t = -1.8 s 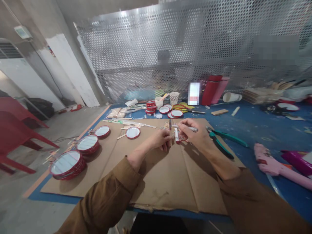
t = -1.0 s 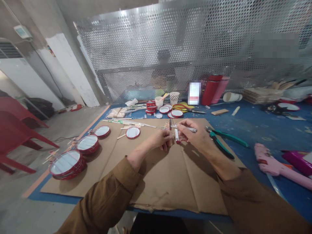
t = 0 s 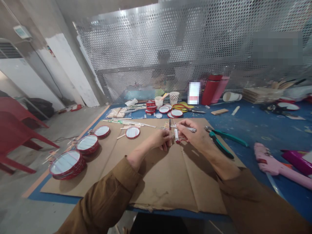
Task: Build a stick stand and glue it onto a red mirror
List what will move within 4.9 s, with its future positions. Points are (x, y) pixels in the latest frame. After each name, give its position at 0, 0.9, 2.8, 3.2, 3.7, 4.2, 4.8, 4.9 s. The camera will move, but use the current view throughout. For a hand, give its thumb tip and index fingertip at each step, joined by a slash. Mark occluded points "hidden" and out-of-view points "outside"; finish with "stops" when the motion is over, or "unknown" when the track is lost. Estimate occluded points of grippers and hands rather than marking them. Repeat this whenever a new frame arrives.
silver pen-shaped tool: (185, 129) (188, 127) (195, 126) (198, 118) (195, 125) (189, 128) stops
right hand: (177, 124)/(177, 128) (179, 121)/(179, 126) (214, 117)/(187, 121) (191, 112)/(191, 115) (185, 117)/(188, 124) (179, 122)/(180, 127) stops

